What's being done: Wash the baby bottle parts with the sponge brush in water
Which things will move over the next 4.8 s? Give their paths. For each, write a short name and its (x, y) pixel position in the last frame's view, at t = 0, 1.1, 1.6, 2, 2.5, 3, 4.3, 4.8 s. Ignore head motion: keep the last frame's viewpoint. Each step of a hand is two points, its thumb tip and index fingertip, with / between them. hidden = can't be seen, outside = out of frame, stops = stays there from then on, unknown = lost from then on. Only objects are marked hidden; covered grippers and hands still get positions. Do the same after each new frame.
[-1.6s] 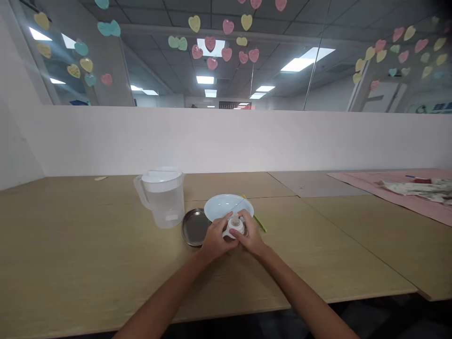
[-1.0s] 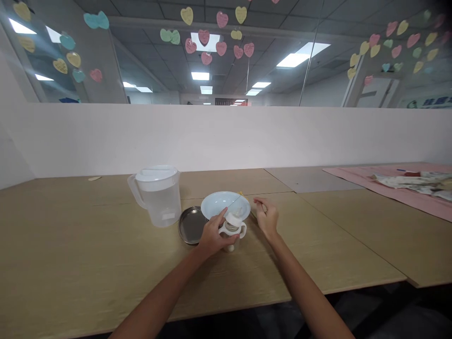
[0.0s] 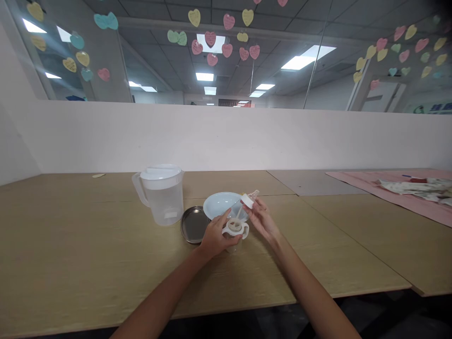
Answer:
white screw collar ring: (247, 201) (242, 205) (241, 207) (242, 205) (233, 230) (232, 231) (222, 215) (222, 215)
clear nipple with weighted straw: (252, 196) (246, 202) (245, 203) (245, 202) (238, 228) (243, 227) (231, 210) (231, 210)
left hand: (240, 237)/(232, 209) (239, 236)/(234, 211) (240, 236)/(234, 212) (230, 227)/(229, 210) (236, 239)/(237, 221) (237, 242)/(236, 220) (191, 201)/(175, 192) (177, 200)/(145, 200)
right hand: (253, 204)/(253, 198) (245, 206)/(247, 202) (246, 207)/(245, 204) (245, 214)/(245, 206) (236, 232)/(237, 228) (245, 226)/(242, 226) (252, 206)/(250, 202) (254, 207)/(249, 203)

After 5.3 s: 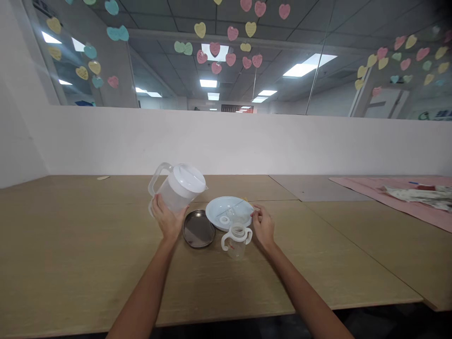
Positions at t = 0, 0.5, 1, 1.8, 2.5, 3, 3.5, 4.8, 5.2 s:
clear nipple with weighted straw: (234, 215) (234, 215) (234, 215) (234, 215) (234, 215) (234, 215) (234, 215) (226, 216) (219, 213)
translucent pitcher with white lid: (178, 195) (190, 193) (194, 194) (207, 200) hidden hidden (167, 195) stops
yellow sponge brush with green handle: (257, 221) (257, 221) (257, 221) (257, 221) (257, 221) (257, 221) (257, 202) (264, 199) (258, 191)
right hand: (256, 212)/(252, 208) (256, 213)/(256, 205) (255, 213)/(254, 205) (256, 211)/(254, 205) (258, 210)/(255, 205) (259, 222)/(258, 220) (261, 220)/(259, 219) (264, 219)/(261, 215) (261, 214)/(257, 209)

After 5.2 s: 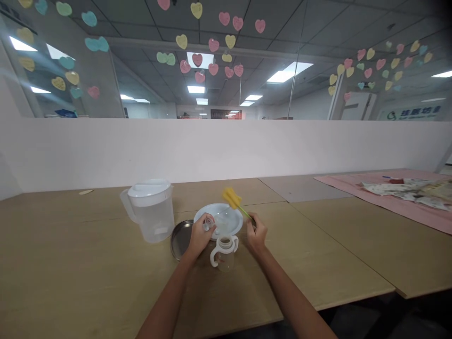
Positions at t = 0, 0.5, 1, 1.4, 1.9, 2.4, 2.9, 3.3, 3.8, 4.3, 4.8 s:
clear nipple with weighted straw: (207, 224) (207, 224) (207, 221) (203, 219) (205, 219) (186, 210) (186, 228) stops
clear dome bottle cap: (228, 222) (228, 222) (228, 222) (228, 222) (228, 222) (228, 222) (228, 222) (220, 224) (211, 226) (206, 221) (216, 222)
yellow sponge brush with green handle: (238, 204) (224, 220) (224, 218) (226, 218) (227, 219) (238, 205) (235, 216) (229, 220) (231, 216) (236, 214) (233, 222)
left hand: (214, 227)/(214, 224) (216, 225)/(214, 220) (212, 220)/(211, 218) (209, 219)/(208, 217) (208, 217)/(212, 223) (186, 212)/(190, 214) (187, 226)/(187, 229) (215, 227)/(216, 227) (217, 226)/(215, 220) (211, 225)/(208, 212) (220, 227)/(218, 213)
right hand: (249, 222)/(245, 216) (241, 228)/(236, 226) (241, 227)/(237, 224) (243, 228)/(238, 225) (244, 227)/(238, 226) (251, 219)/(247, 214) (251, 219)/(248, 217) (246, 221)/(242, 220) (249, 220)/(243, 219) (251, 217)/(249, 222) (247, 218)/(247, 227)

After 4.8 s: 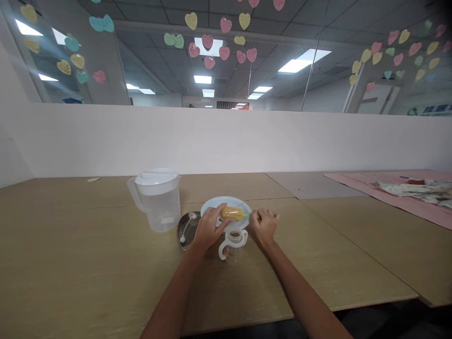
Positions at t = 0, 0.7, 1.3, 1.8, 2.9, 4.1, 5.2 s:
clear dome bottle cap: (226, 214) (192, 214) (195, 218) (195, 220) (195, 220) (195, 220) hidden
left hand: (228, 219)/(226, 205) (194, 210)/(195, 205) (197, 218)/(192, 207) (224, 218)/(228, 218) (211, 226)/(216, 225) (205, 232)/(206, 234) (201, 229)/(201, 226)
right hand: (255, 212)/(255, 221) (260, 210)/(258, 217) (258, 214)/(257, 215) (261, 216)/(257, 211) (254, 219)/(247, 215) (261, 215)/(252, 212) (262, 215)/(254, 212)

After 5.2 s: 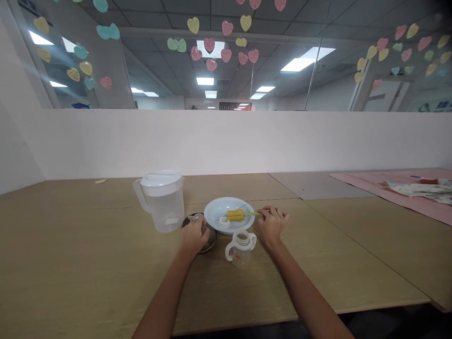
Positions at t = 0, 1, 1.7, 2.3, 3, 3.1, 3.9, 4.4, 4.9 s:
white screw collar ring: (224, 221) (218, 221) (217, 220) (215, 216) (213, 217) (212, 216) (209, 218) (207, 216) (204, 224)
yellow sponge brush with green handle: (244, 215) (235, 218) (235, 219) (236, 219) (234, 215) (234, 215) (230, 220) (229, 218) (238, 208)
left hand: (204, 229)/(205, 226) (218, 225)/(216, 219) (212, 221)/(213, 221) (218, 223)/(213, 224) (215, 225)/(212, 213) (215, 225)/(212, 211) (218, 225)/(210, 214) (215, 222)/(206, 213) (206, 228)/(206, 219)
right hand: (266, 215)/(258, 212) (258, 219)/(250, 217) (258, 219)/(251, 217) (249, 213)/(250, 216) (246, 213)/(250, 217) (247, 213)/(251, 218) (243, 218)/(249, 222) (244, 217)/(250, 221) (252, 210)/(257, 216)

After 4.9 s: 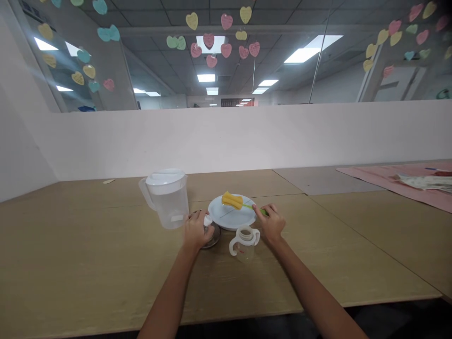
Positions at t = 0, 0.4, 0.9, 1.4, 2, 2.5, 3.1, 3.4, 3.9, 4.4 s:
clear baby bottle with white handles: (245, 244) (245, 244) (245, 244) (245, 244) (243, 243) (213, 216) (208, 215) (210, 214) (215, 215) (238, 238)
white screw collar ring: (208, 220) (209, 227) (210, 232) (210, 235) (206, 230) stops
yellow sponge brush with green handle: (241, 204) (242, 203) (242, 203) (242, 203) (243, 201) (250, 196) (235, 214) (227, 213) (259, 202) (262, 213)
left hand: (209, 225)/(210, 216) (213, 230)/(210, 227) (211, 223)/(208, 231) (207, 229)/(208, 229) (245, 247)/(242, 226) (223, 220)/(207, 205) (212, 218)/(220, 208) (213, 217)/(223, 208) (224, 217)/(212, 204) (243, 240)/(235, 222)
right hand: (255, 206)/(260, 212) (256, 205)/(261, 212) (257, 205)/(261, 212) (257, 205)/(261, 213) (258, 204)/(261, 211) (262, 201)/(264, 209) (247, 219)/(256, 216) (245, 217)/(249, 213) (271, 212)/(271, 210) (268, 219)/(268, 219)

